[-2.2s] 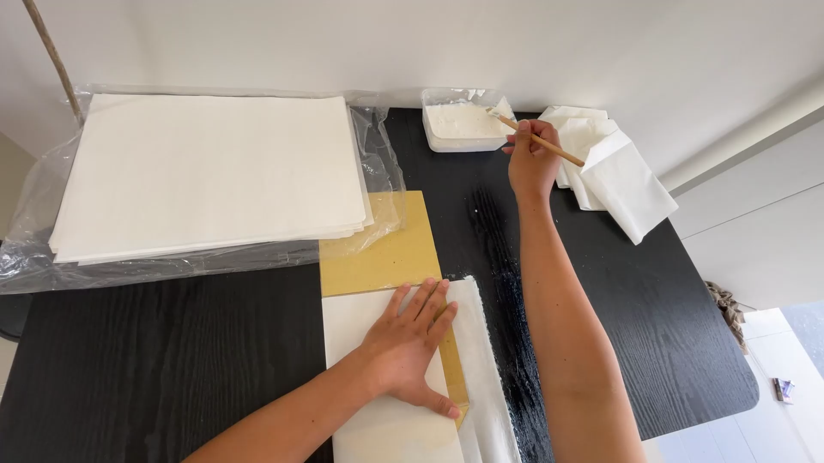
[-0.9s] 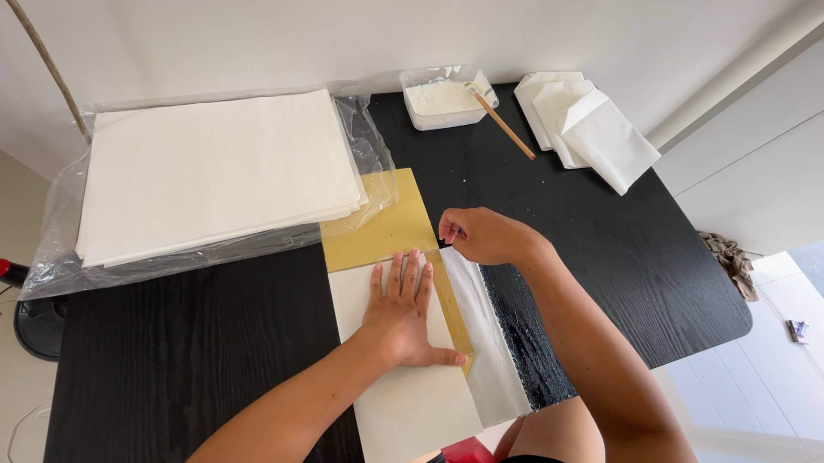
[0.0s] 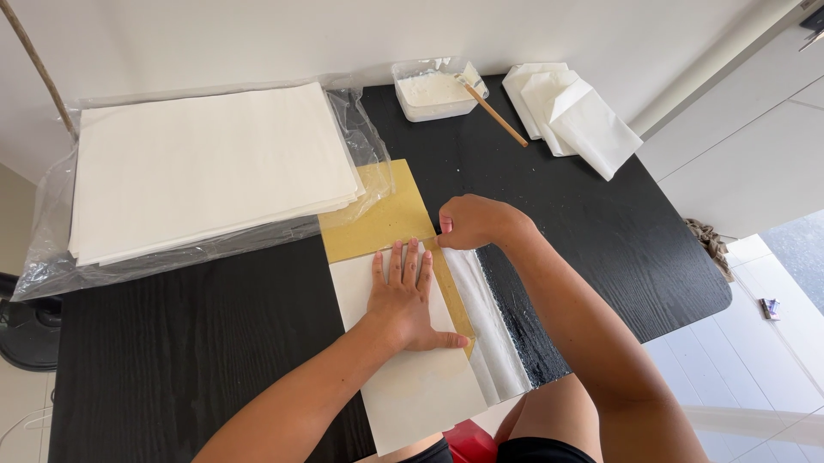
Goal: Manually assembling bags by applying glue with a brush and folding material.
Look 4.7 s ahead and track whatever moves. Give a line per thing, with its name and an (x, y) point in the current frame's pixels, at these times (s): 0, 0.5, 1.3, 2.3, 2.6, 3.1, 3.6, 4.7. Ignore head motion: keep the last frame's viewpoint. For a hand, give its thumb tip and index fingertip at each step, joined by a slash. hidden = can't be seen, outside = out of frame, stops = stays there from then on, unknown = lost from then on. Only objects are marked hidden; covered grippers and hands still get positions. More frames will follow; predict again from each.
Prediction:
left hand: (472, 344)/(427, 254) (470, 344)/(429, 254) (473, 345)/(429, 254) (426, 359)/(382, 273) (429, 361)/(390, 278) (443, 339)/(427, 279) (453, 346)/(416, 268) (458, 367)/(437, 275)
right hand: (435, 240)/(441, 234) (447, 249)/(440, 225) (450, 260)/(464, 222) (513, 255)/(463, 265) (523, 255)/(470, 257) (517, 257)/(467, 256) (512, 261)/(461, 256) (483, 250)/(445, 232)

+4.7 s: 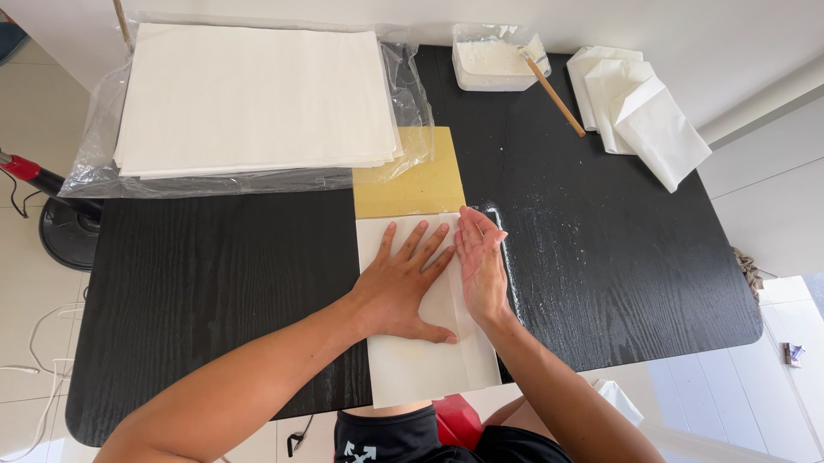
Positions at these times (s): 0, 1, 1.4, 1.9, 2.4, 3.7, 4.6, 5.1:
left hand: (458, 345)/(455, 252) (456, 346)/(450, 250) (438, 322)/(430, 249) (406, 417)/(395, 344) (430, 396)/(405, 340) (425, 393)/(404, 342) (398, 345)/(413, 309) (398, 299)/(394, 285)
right hand: (508, 235)/(471, 210) (486, 223)/(475, 198) (459, 300)/(456, 263) (448, 395)/(460, 335) (430, 405)/(449, 334) (447, 407)/(450, 321) (459, 337)/(452, 298) (462, 316)/(450, 289)

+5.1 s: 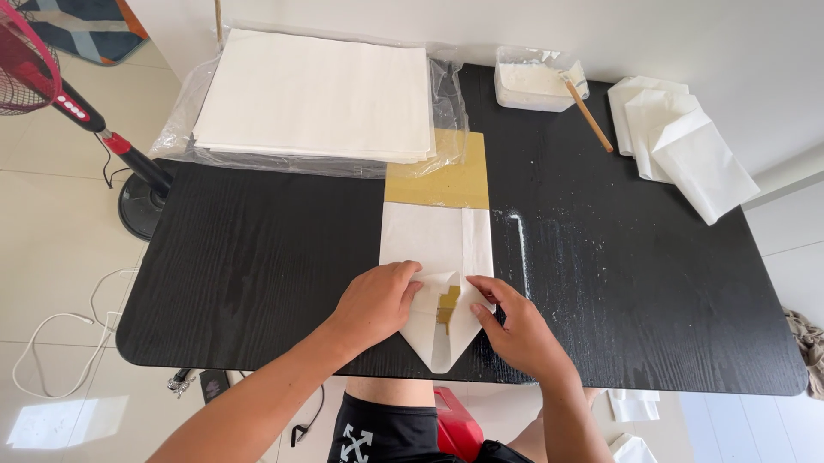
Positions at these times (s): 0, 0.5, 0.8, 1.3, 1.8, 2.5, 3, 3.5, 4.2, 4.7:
left hand: (417, 284)/(415, 273) (456, 283)/(453, 290) (452, 293)/(449, 288) (427, 279)/(423, 267) (443, 269)/(451, 262) (449, 276)/(451, 278) (419, 287)/(412, 274) (410, 301)/(427, 270) (424, 302)/(433, 261) (444, 356)/(433, 288)
right hand: (476, 306)/(468, 281) (470, 308)/(470, 279) (469, 302)/(465, 285) (463, 285)/(460, 283) (455, 279)/(453, 281) (463, 292)/(464, 293) (463, 291)/(467, 265) (457, 289)/(452, 270) (460, 283)/(442, 260) (456, 281)/(446, 253)

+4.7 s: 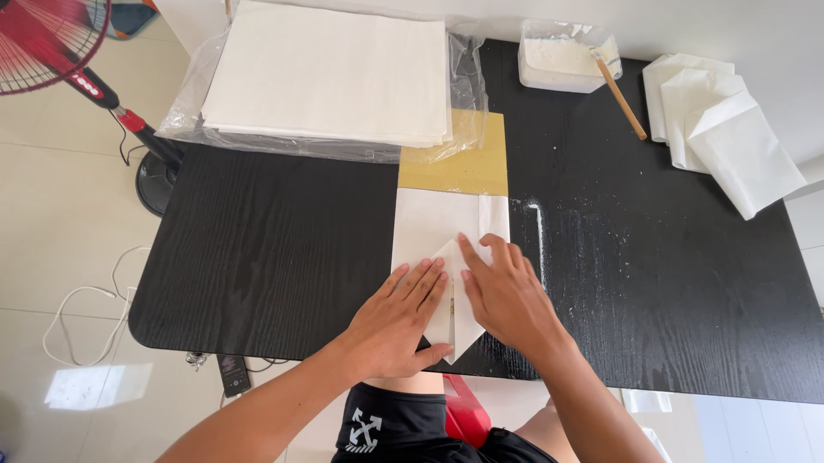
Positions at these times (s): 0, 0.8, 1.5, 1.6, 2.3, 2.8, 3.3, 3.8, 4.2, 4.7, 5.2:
white paper sheet folded into a bag: (451, 270) (449, 276) (446, 281) (445, 282) (445, 290) (445, 285) (446, 289) stops
left hand: (454, 350)/(445, 279) (442, 375)/(441, 309) (418, 348)/(424, 347) (419, 353)/(426, 349) (421, 370)/(428, 359) (433, 336)/(428, 322) (423, 298)/(423, 280) (418, 302)/(424, 300) (416, 297)/(422, 291) (414, 300)/(423, 303) (411, 327)/(436, 325)
right hand: (469, 273)/(459, 243) (442, 377)/(452, 327) (452, 360)/(454, 345) (461, 361)/(455, 351) (464, 374)/(460, 367) (460, 338)/(467, 326) (468, 303)/(468, 286) (475, 305)/(465, 297) (474, 315)/(473, 294) (480, 315)/(465, 305) (480, 336)/(452, 327)

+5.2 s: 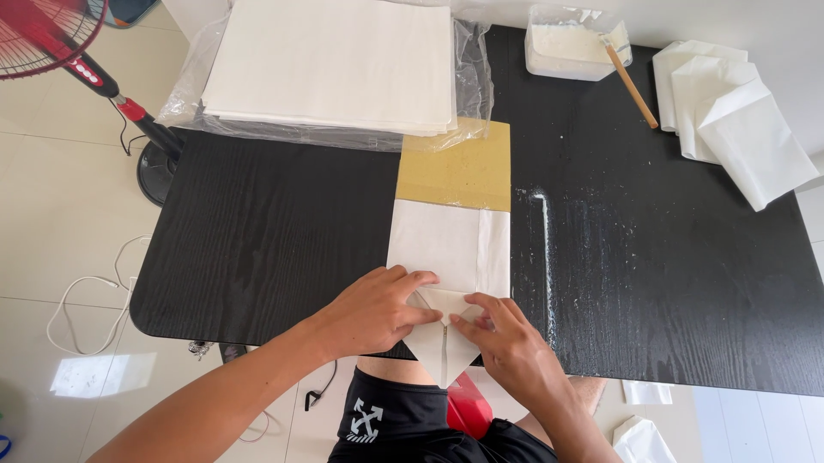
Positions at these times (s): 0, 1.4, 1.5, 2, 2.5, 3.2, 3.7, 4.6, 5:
wooden glue brush: (630, 84) (630, 84) (630, 84) (630, 84) (650, 68) (678, 107) (636, 127) (574, 182) (580, 185)
white paper sheet folded into a bag: (448, 284) (449, 267) stops
left hand: (413, 318)/(439, 317) (441, 288)/(448, 266) (441, 286)/(437, 272) (433, 280)/(425, 266) (435, 275)/(425, 266) (441, 264)/(424, 264) (441, 265)/(425, 265) (431, 261)/(420, 268) (427, 264)/(416, 269)
right hand: (483, 328)/(454, 319) (465, 307)/(491, 265) (474, 306)/(497, 261) (606, 143)/(659, 147) (652, 77)/(645, 66) (725, 107)/(697, 113) (652, 119)/(633, 122) (560, 196)/(545, 205) (555, 205)/(542, 210)

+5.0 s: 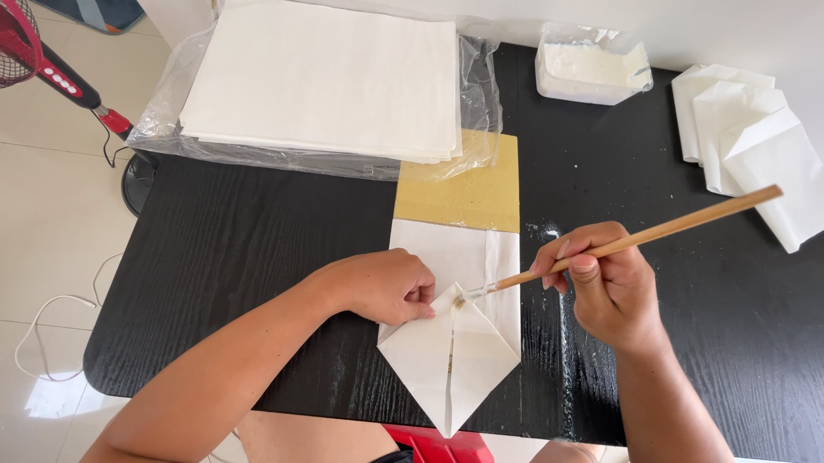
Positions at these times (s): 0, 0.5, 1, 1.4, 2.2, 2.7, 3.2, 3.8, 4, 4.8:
wooden glue brush: (618, 244) (615, 246) (640, 247) (599, 247) (650, 227) (619, 238) (621, 244) (636, 245) (617, 249) (618, 235)
right hand: (580, 258)/(563, 260) (586, 260)/(564, 262) (601, 255)/(580, 254) (569, 256)/(551, 261) (610, 249)/(602, 243) (560, 262)/(566, 253) (565, 270)/(568, 260) (574, 275)/(575, 264) (549, 277)/(559, 268) (580, 255)/(565, 253)

